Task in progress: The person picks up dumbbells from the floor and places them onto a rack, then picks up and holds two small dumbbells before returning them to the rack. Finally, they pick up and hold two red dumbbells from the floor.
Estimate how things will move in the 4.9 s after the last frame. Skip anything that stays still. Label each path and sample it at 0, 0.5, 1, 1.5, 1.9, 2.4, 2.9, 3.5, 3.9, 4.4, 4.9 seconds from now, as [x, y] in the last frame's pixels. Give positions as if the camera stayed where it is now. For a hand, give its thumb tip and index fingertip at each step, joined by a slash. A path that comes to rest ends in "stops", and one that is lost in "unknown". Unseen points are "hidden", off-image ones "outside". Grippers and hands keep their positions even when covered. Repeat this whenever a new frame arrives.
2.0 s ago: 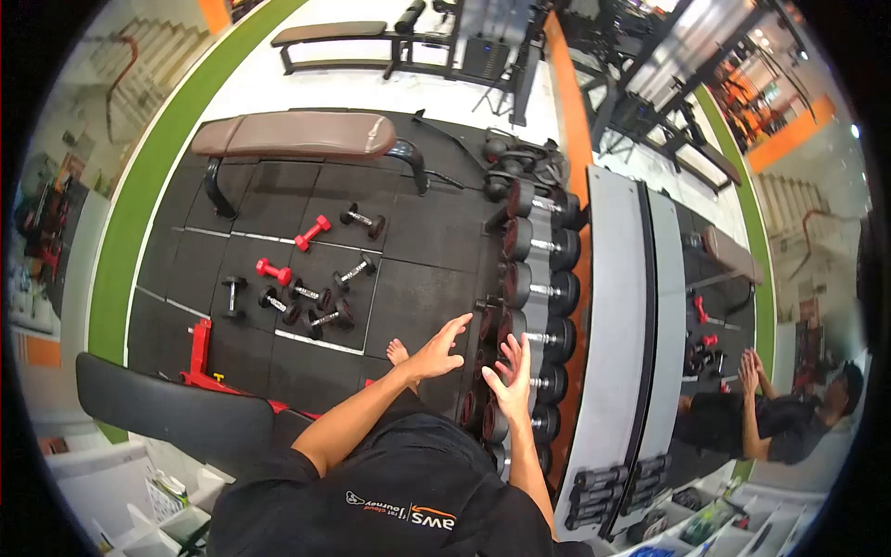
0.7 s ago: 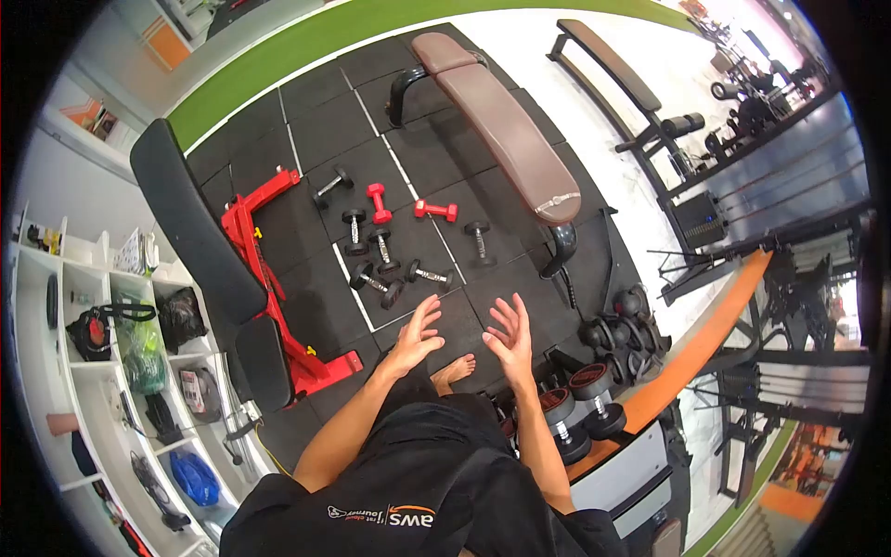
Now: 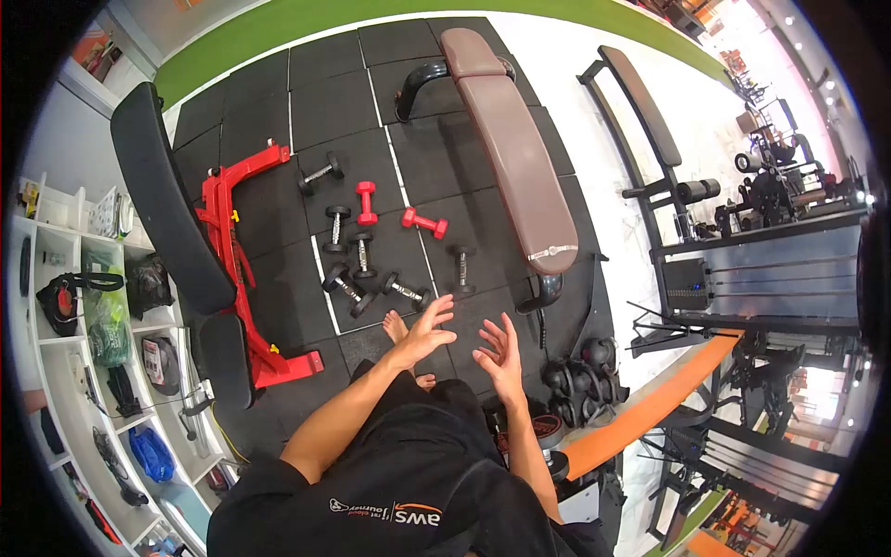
small black dumbbell with chrome handle: [406, 291] [406, 291] [406, 291] [406, 291] [406, 292] [406, 293] [406, 294] [412, 288] [417, 301] [434, 309] [424, 312]
black 5 kg dumbbell with chrome handle: [462, 270] [462, 270] [462, 270] [462, 270] [463, 272] [462, 271] [456, 267] [456, 274] [454, 275] [477, 300] [484, 296]
left hand: [454, 339]/[451, 298] [438, 294]/[427, 272] [443, 277]/[426, 276] [414, 288]/[402, 293] [406, 281]/[401, 288] [404, 280]/[407, 286] [405, 283]/[407, 287] [414, 277]/[414, 281] [420, 289]/[420, 292] [442, 293]/[439, 297] [433, 293]/[429, 296]
right hand: [476, 355]/[505, 316] [475, 314]/[488, 271] [478, 286]/[478, 251] [459, 268]/[469, 258] [455, 265]/[459, 268] [456, 265]/[456, 270] [447, 260]/[452, 266] [450, 266]/[451, 272] [447, 270]/[449, 276] [464, 289]/[467, 289] [467, 289]/[469, 286]

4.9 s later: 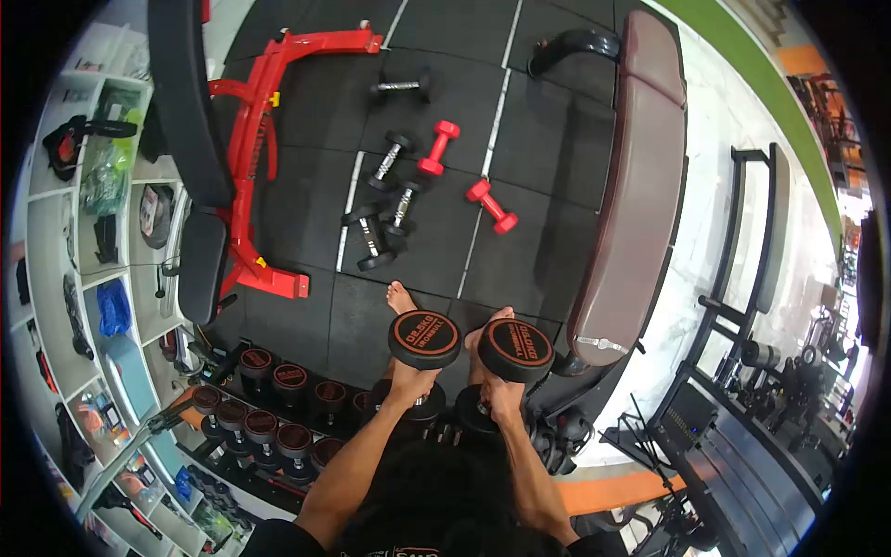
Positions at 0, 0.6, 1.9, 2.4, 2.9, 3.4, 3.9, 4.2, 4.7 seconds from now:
small black dumbbell with chrome handle: [419, 373] [234, 437] outside outside [234, 556] [239, 526] [243, 517] stops
black 5 kg dumbbell with chrome handle: [500, 386] [307, 473] outside outside [187, 524] [178, 512] [172, 502] [174, 504] [189, 520]
left hand: [442, 363]/[435, 365] [246, 423]/[240, 429] outside outside [228, 552]/[233, 556] [235, 524]/[237, 526] [237, 514]/[239, 516] [238, 513]/[238, 515] [242, 522]/[250, 518]
right hand: [486, 370]/[490, 364] [284, 439]/[310, 465] outside outside [197, 528]/[188, 522] [188, 516]/[179, 510] [181, 504]/[173, 501] [182, 505]/[175, 503] [198, 522]/[190, 518]

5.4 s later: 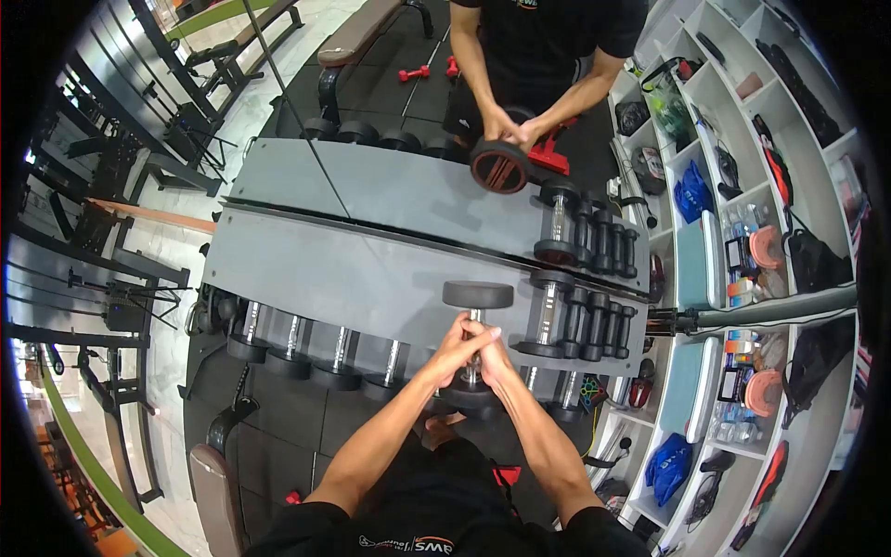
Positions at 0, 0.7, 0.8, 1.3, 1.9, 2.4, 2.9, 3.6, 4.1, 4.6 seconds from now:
black 5 kg dumbbell with chrome handle: [475, 348] [439, 291] [440, 291] [439, 293] [439, 288] [439, 293] [433, 294] [371, 278] stops
left hand: [498, 332]/[479, 313] [448, 272]/[448, 276] [448, 271]/[450, 274] [445, 277]/[443, 280] [434, 347]/[431, 312] [415, 377]/[396, 338] [423, 396]/[401, 363] [378, 340]/[355, 302] [379, 326]/[351, 300] [369, 367]/[326, 346]
right hand: [467, 322]/[460, 330] [430, 266]/[425, 285] [433, 262]/[428, 282] [430, 270]/[435, 284] [424, 335]/[447, 309] [436, 376]/[454, 328] [439, 375]/[434, 327] [383, 362]/[374, 317] [409, 391]/[411, 344] [430, 413]/[440, 367]

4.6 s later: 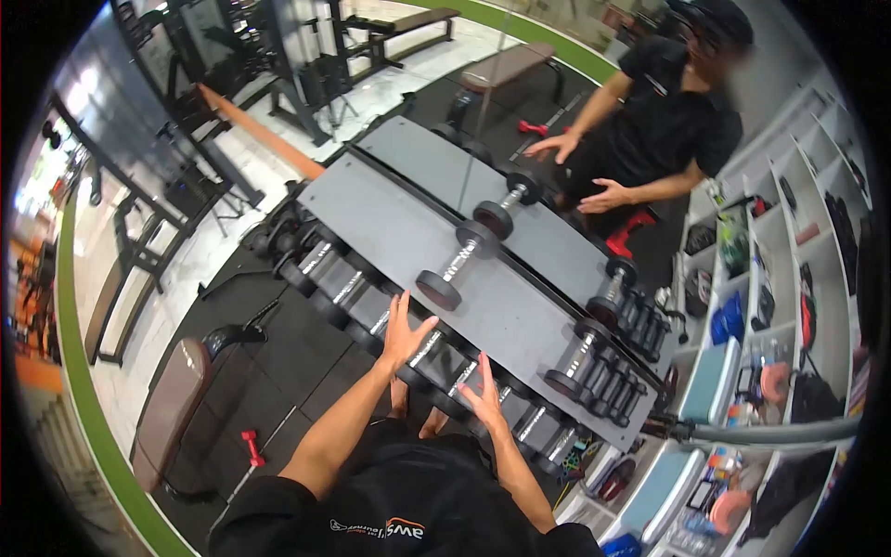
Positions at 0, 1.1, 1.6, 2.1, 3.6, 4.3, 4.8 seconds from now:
left hand: [435, 321]/[406, 289] [262, 478]/[255, 461] [245, 518]/[239, 508] [212, 498]/[214, 496] [240, 545]/[256, 549] [280, 503]/[294, 520] [284, 502]/[292, 518]
right hand: [460, 386]/[486, 352] [281, 468]/[259, 422] [242, 499]/[217, 472] [195, 470]/[180, 460] [207, 546]/[223, 546] [286, 498]/[292, 488] [305, 493]/[303, 489]

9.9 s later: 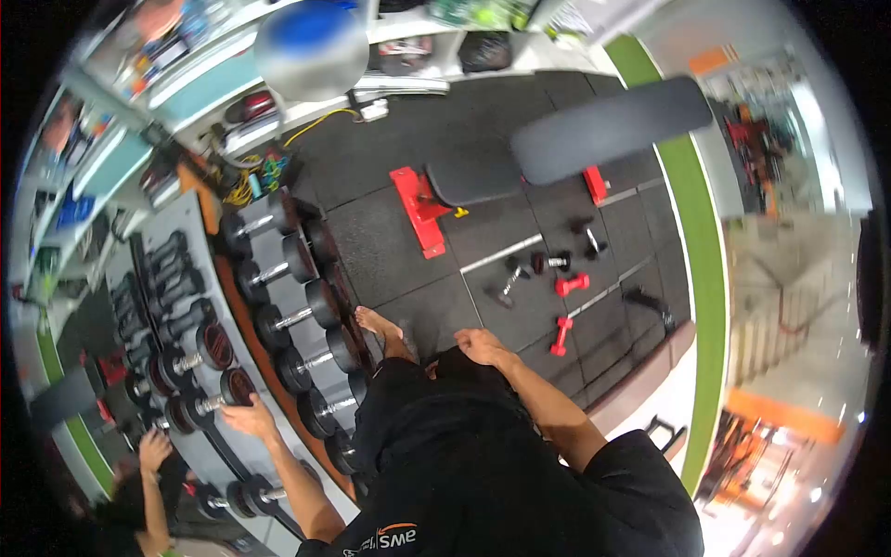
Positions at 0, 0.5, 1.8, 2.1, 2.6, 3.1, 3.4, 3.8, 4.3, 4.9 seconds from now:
small black dumbbell with chrome handle: [210, 404] [326, 447] hidden hidden hidden hidden hidden hidden hidden hidden
left hand: [251, 396]/[219, 402] [461, 352]/[451, 321] [637, 326]/[650, 294] [656, 340]/[665, 311] [650, 337]/[657, 312] [640, 320]/[647, 301] [617, 307]/[618, 290] [586, 296]/[583, 278] [575, 288]/[573, 285] [577, 289]/[576, 289]
right hand: [463, 344]/[457, 335] [545, 380]/[555, 359] [626, 343]/[640, 329] [642, 355]/[656, 341] [634, 356]/[643, 350] [625, 345]/[632, 346] [595, 335]/[604, 336] [567, 329]/[576, 330] [560, 328]/[561, 330] [561, 329]/[561, 330]

